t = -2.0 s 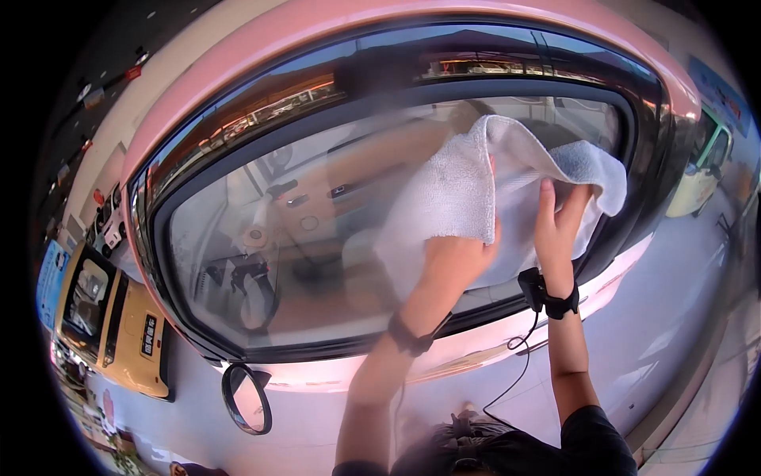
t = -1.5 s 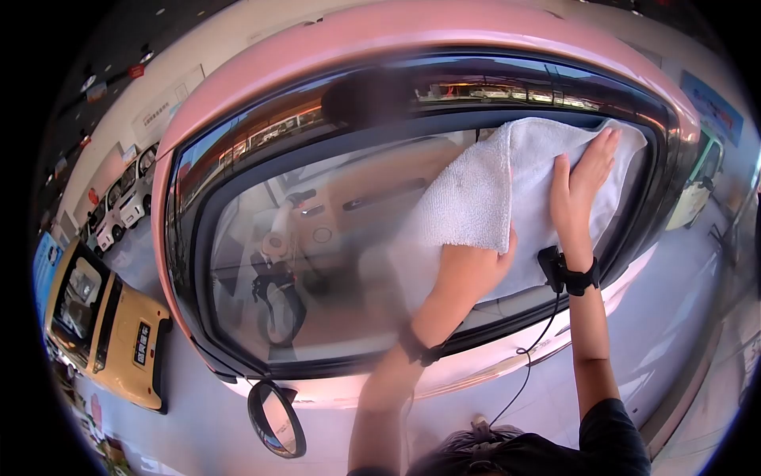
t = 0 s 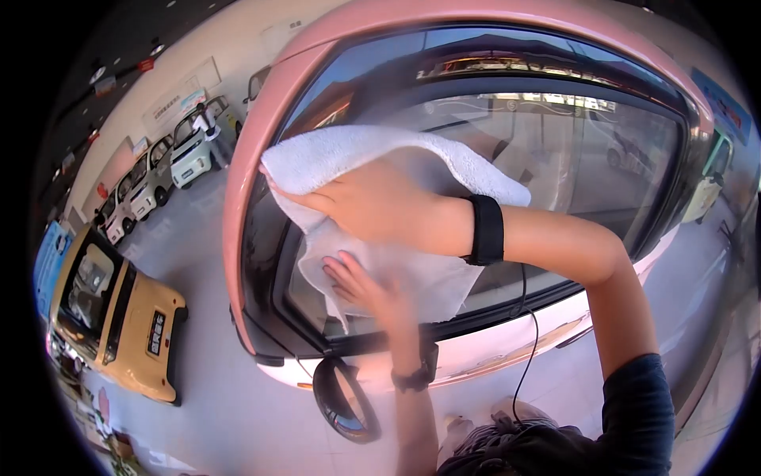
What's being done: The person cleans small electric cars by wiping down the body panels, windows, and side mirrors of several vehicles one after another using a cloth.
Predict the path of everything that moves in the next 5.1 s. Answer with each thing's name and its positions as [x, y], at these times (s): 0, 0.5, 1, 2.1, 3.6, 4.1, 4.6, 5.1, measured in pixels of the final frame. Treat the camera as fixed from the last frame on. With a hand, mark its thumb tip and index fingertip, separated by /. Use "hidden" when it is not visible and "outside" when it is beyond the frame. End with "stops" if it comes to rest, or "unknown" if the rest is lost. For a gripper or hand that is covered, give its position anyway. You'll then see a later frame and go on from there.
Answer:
light gray cleaning cloth: [386, 226] [386, 281] [381, 320] [553, 300] [666, 206] [693, 155] [666, 137] [563, 117]
left hand: [390, 263]/[339, 255] [412, 311]/[380, 307] [399, 342]/[385, 342] [556, 322]/[547, 317] [656, 229]/[651, 209] [686, 167]/[686, 138] [652, 136]/[654, 102] [538, 107]/[521, 48]
right hand: [331, 208]/[282, 189] [367, 303]/[350, 297] [353, 349]/[347, 353] [559, 314]/[548, 299] [671, 202]/[684, 175] [692, 136]/[696, 116] [670, 118]/[679, 89] [573, 108]/[573, 53]

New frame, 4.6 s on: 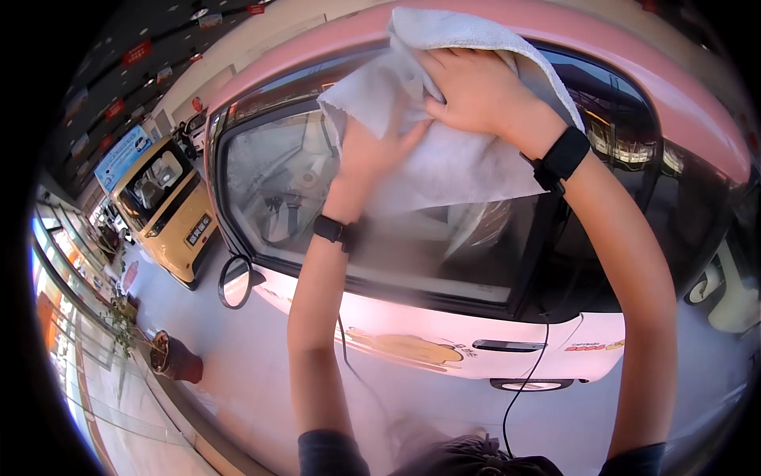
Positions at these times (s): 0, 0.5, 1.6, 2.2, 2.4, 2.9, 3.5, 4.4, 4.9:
light gray cleaning cloth: [442, 125] [276, 136] [298, 133] [601, 172] [637, 180] [677, 229] [694, 228] [741, 226] [719, 231]
left hand: [425, 128]/[407, 80] [267, 132]/[250, 103] [290, 125]/[276, 89] [605, 160]/[619, 113] [642, 176]/[651, 136] [673, 234]/[682, 197] [694, 236]/[688, 211] [738, 232]/[746, 211] [720, 245]/[722, 226]
right hand: [432, 92]/[409, 41] [276, 128]/[251, 101] [279, 117]/[261, 93] [606, 155]/[621, 114] [635, 173]/[651, 136] [675, 227]/[684, 192] [695, 227]/[701, 203] [739, 226]/[744, 204] [717, 231]/[724, 200]

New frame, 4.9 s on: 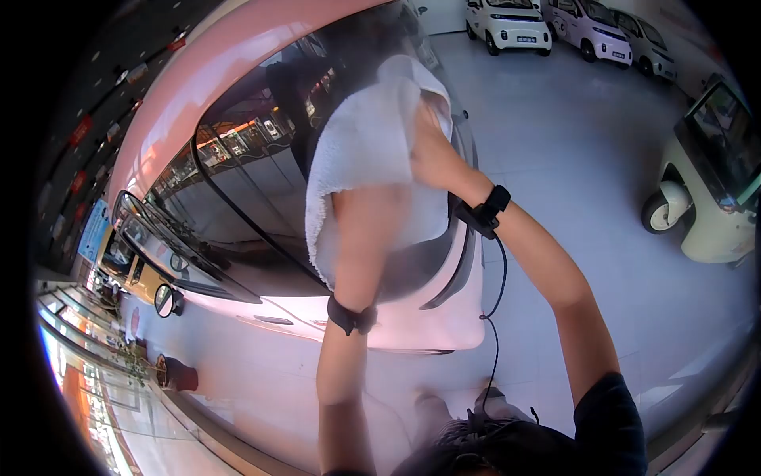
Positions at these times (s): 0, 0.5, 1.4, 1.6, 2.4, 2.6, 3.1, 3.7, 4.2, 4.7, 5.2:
light gray cleaning cloth: [375, 161] [397, 266] [327, 302] [315, 301] [268, 298] [260, 289] [231, 232] [380, 228] [274, 190] [194, 211] [178, 231]
left hand: [399, 181]/[383, 147] [401, 280]/[385, 255] [329, 315]/[318, 298] [314, 310]/[310, 298] [281, 320]/[272, 304] [279, 307]/[272, 293] [272, 246]/[253, 220] [394, 247]/[395, 235] [279, 212]/[263, 212] [212, 222]/[180, 196] [190, 241]/[167, 227]
right hand: [382, 159]/[391, 93] [423, 260]/[428, 217] [327, 307]/[320, 281] [314, 306]/[309, 281] [264, 318]/[265, 309] [249, 309]/[250, 306] [227, 257]/[211, 236] [399, 237]/[399, 205] [288, 185]/[280, 132] [199, 202]/[148, 167] [182, 222]/[135, 196]

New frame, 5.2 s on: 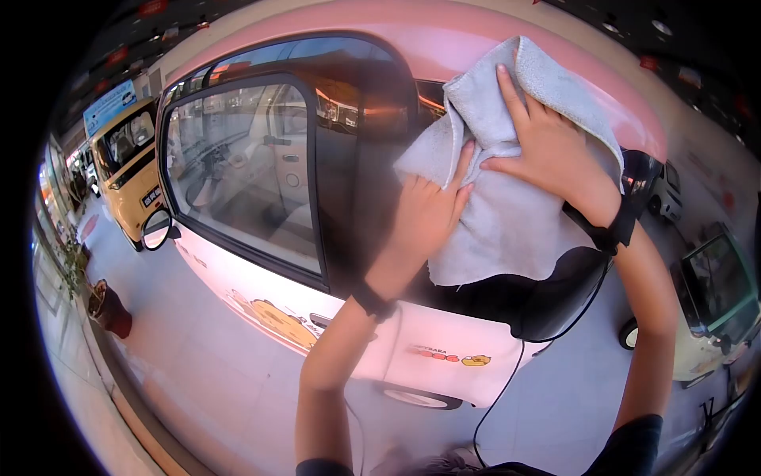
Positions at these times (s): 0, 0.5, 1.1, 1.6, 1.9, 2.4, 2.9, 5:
light gray cleaning cloth: [505, 167] [427, 197] [448, 296] [555, 209] [556, 168] [548, 207] [511, 300] hidden
left hand: [472, 186]/[470, 143] [396, 243]/[383, 208] [418, 338]/[435, 318] [520, 230]/[549, 201] [545, 152]/[573, 120] [522, 218]/[543, 183] [479, 324]/[488, 302] unknown
right hand: [494, 159]/[503, 68] [408, 200]/[397, 132] [441, 304]/[412, 282] [561, 175]/[553, 116] [570, 125]/[568, 72] [559, 170]/[576, 123] [506, 304]/[504, 270] unknown

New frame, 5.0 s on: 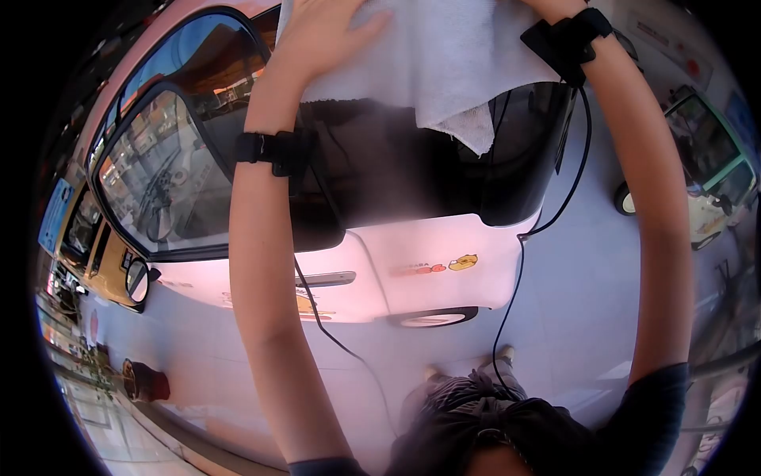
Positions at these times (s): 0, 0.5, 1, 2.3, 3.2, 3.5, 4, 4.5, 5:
light gray cleaning cloth: hidden [328, 122] [354, 242] [253, 138] [393, 266] [447, 223] [433, 89] [379, 98] [360, 183]

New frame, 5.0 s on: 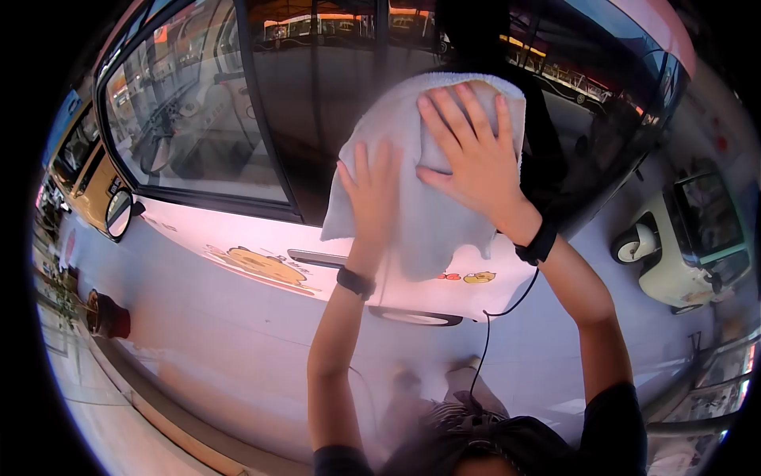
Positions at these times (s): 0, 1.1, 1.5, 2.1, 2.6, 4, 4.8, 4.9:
light gray cleaning cloth: [422, 173] [309, 261] [376, 274] [521, 274] [579, 227] [566, 191] [443, 138] [386, 116]
left hand: [394, 180]/[398, 147] [310, 273]/[297, 258] [393, 286]/[368, 269] [525, 304]/[520, 279] [574, 248]/[570, 224] [554, 216]/[571, 178] [427, 109]/[441, 48] [372, 70]/[373, 7]
right hand: [426, 168]/[421, 102] [318, 266]/[296, 253] [389, 281]/[368, 268] [537, 276]/[525, 264] [595, 230]/[594, 210] [565, 199]/[592, 160] [489, 92]/[507, 23] [441, 37]/outside

